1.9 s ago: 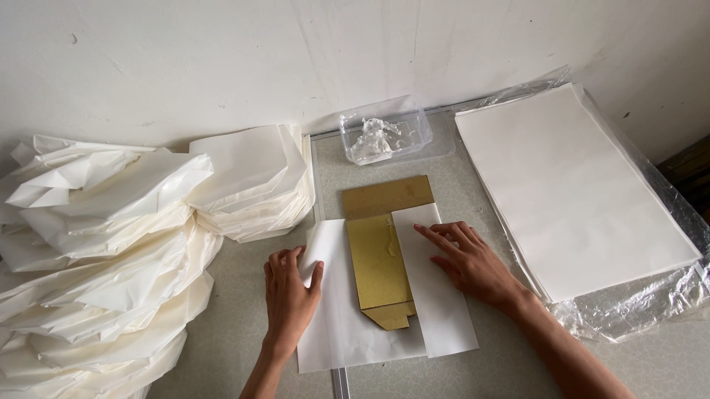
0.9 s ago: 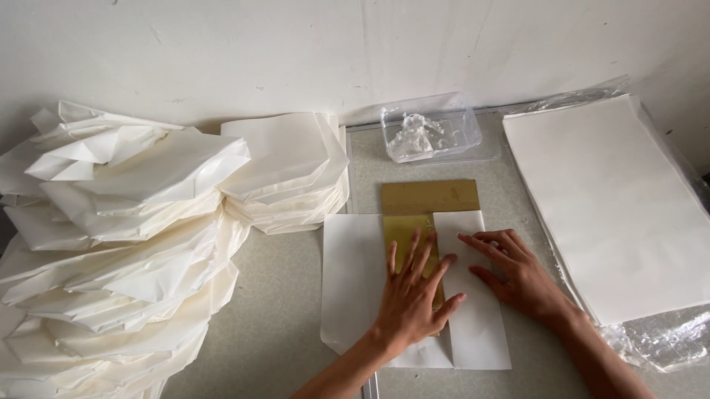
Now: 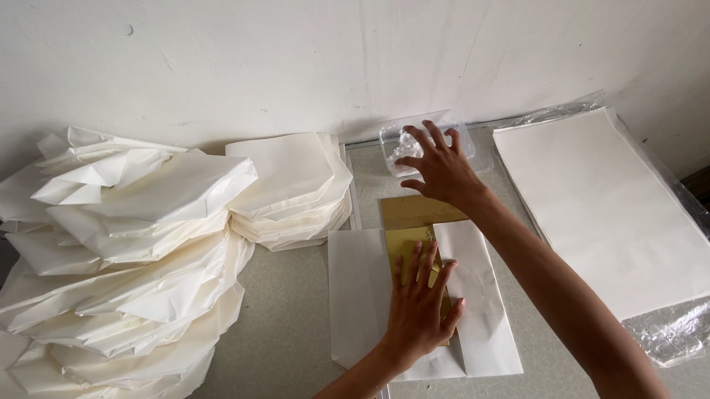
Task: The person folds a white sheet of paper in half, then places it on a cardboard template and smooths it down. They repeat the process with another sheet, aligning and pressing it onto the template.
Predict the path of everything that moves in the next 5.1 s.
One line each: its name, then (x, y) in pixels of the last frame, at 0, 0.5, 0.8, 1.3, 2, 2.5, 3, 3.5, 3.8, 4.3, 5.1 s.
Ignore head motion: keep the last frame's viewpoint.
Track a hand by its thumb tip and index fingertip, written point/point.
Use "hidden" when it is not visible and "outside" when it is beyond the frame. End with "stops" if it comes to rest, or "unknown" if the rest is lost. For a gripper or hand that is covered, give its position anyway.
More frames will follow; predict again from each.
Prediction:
right hand: (403, 185)/(398, 162) (427, 191)/(420, 157) (456, 236)/(445, 220) (455, 248)/(439, 231) (458, 253)/(443, 224) (458, 253)/(442, 227) (458, 252)/(448, 218) (457, 252)/(446, 218) (460, 249)/(442, 242) (460, 251)/(444, 239) (468, 250)/(442, 241)

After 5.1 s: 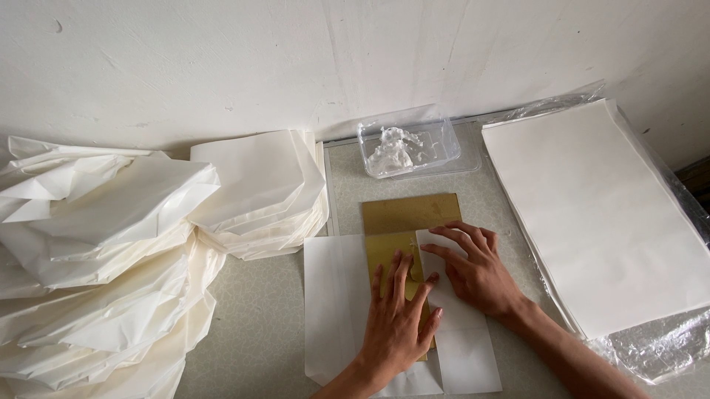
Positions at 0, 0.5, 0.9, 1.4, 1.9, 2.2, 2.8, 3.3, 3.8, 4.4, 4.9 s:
left hand: (441, 307)/(434, 281) (441, 306)/(429, 285) (440, 306)/(431, 284) (441, 306)/(434, 281) (442, 305)/(426, 273) (443, 305)/(427, 273) (443, 305)/(426, 273) (442, 305)/(426, 274) (442, 305)/(426, 270) stops
right hand: (451, 257)/(424, 249) (447, 261)/(428, 260) (448, 261)/(425, 258) (447, 256)/(420, 240) (449, 255)/(423, 244) (442, 258)/(422, 252) (439, 260)/(419, 246) (437, 262)/(419, 248) (436, 266)/(419, 258) (438, 267)/(422, 261) (443, 267)/(426, 270)

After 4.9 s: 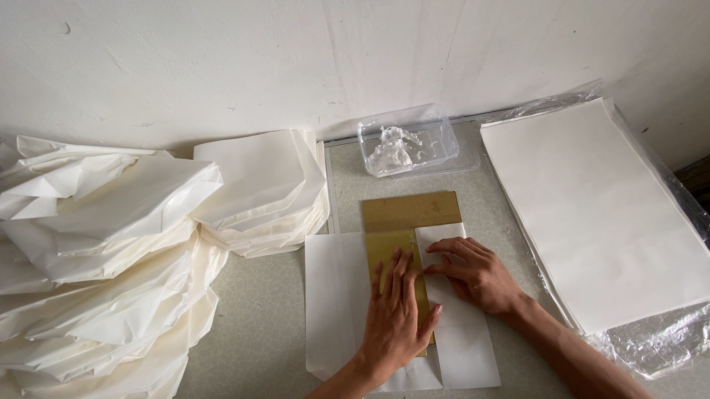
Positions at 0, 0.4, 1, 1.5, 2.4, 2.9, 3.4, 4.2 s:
left hand: (442, 303)/(422, 268) (442, 303)/(409, 255) (442, 308)/(410, 255) (446, 306)/(404, 253) (434, 299)/(392, 247) (436, 297)/(394, 245) (441, 299)/(401, 245) (440, 301)/(401, 247)
right hand: (442, 266)/(425, 269) (446, 275)/(428, 279) (444, 264)/(429, 263) (439, 246)/(422, 238) (386, 187)/(378, 159) (406, 197)/(396, 167) (448, 281)/(433, 271) (446, 294)/(427, 282)

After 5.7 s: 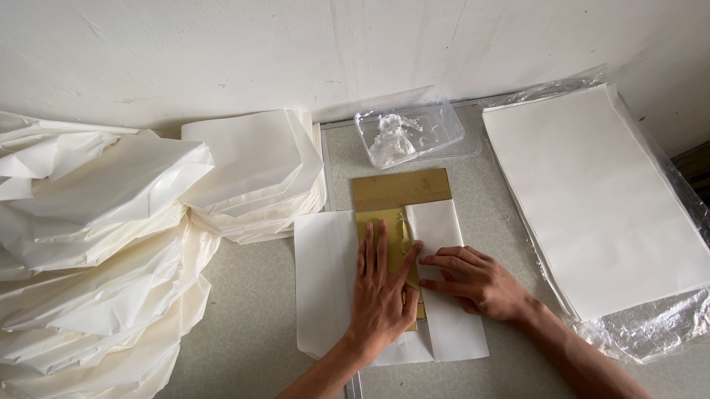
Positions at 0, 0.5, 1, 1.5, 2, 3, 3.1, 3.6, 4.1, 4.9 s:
right hand: (444, 285)/(422, 281) (446, 283)/(423, 281) (445, 286)/(421, 282) (444, 288)/(422, 288) (439, 285)/(421, 282) (443, 282)/(422, 278) (442, 287)/(425, 287) (448, 292)/(425, 287) (460, 281)/(430, 288) (396, 187)/(389, 156)

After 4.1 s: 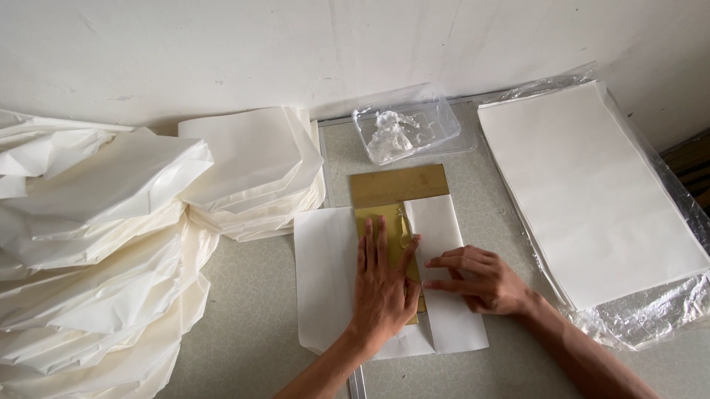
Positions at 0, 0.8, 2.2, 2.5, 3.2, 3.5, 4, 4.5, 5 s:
left hand: (410, 273)/(419, 234) (405, 275)/(416, 238) (405, 259)/(414, 227) (406, 259)/(414, 226) (405, 258)/(415, 226) (407, 259)/(416, 226) (404, 259)/(415, 228) stops
right hand: (458, 275)/(429, 283) (394, 183)/(387, 152) (447, 285)/(424, 292) (444, 287)/(420, 287) (451, 302)/(426, 305) (447, 292)/(423, 294) (449, 286)/(425, 302) (451, 290)/(424, 307) (447, 301)/(426, 317)

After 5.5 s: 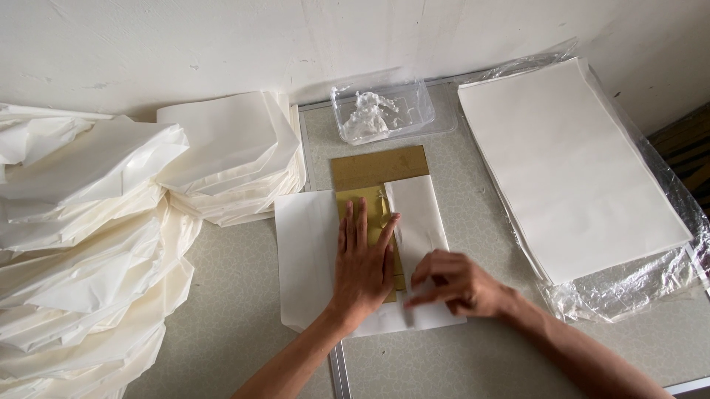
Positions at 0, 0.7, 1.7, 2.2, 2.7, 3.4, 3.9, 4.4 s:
white sheet of paper: (414, 252) (414, 252) (418, 246) (414, 249) (413, 249) (412, 250) (410, 254) (396, 263)
left hand: (386, 247)/(397, 216) (395, 247)/(383, 205) (430, 294)/(426, 235) (423, 305)/(430, 247) (411, 269)/(422, 250) (314, 217)/(289, 214) (292, 223)/(284, 237) (364, 218)/(359, 203)
right hand: (439, 286)/(412, 307) (402, 278)/(389, 232) (430, 249)/(433, 188) (426, 289)/(417, 205) (441, 341)/(404, 227) (417, 275)/(408, 217) (419, 282)/(406, 222) (416, 291)/(404, 223)

